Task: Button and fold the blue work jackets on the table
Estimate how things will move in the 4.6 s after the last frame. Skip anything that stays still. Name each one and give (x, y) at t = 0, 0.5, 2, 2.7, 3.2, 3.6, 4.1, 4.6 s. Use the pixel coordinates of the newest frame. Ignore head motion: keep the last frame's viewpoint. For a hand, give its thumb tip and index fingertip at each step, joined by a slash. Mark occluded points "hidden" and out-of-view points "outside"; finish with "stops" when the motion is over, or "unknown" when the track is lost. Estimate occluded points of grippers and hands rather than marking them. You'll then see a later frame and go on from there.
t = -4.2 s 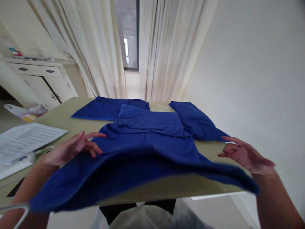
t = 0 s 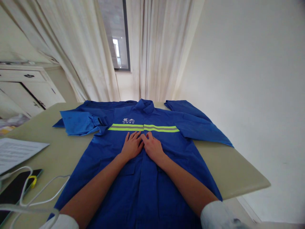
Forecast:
left hand: (143, 141)/(146, 135) (142, 142)/(147, 133) (143, 139)/(144, 135) (143, 139)/(145, 138) (144, 140)/(145, 140) stops
right hand: (146, 142)/(142, 137) (147, 142)/(144, 134) (147, 139)/(145, 138) (146, 139)/(145, 139) (148, 138)/(148, 139) (147, 140)/(147, 141) (149, 139)/(147, 138) (147, 140)/(147, 141)

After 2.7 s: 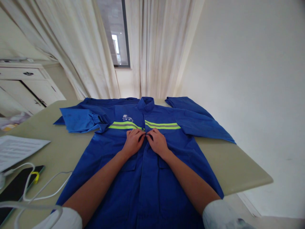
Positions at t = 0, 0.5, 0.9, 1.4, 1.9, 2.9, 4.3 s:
left hand: (144, 136)/(146, 134) (145, 137)/(146, 137) (144, 137)/(147, 136) (145, 137)/(146, 136) (146, 136)/(145, 138) (145, 137)/(144, 139) (137, 149)/(147, 145)
right hand: (147, 136)/(146, 136) (148, 135)/(149, 136) (148, 137)/(148, 137) (150, 136)/(148, 135) (148, 137)/(148, 137) (149, 135)/(148, 137) (143, 150)/(148, 148)

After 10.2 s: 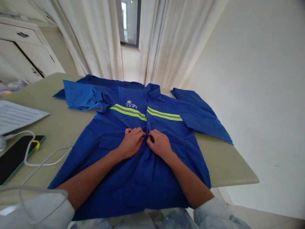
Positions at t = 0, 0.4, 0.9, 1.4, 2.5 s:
right hand: (149, 138)/(149, 140) (149, 139)/(151, 140) (149, 139)/(150, 140) (149, 139)/(148, 140) (147, 138)/(144, 136)

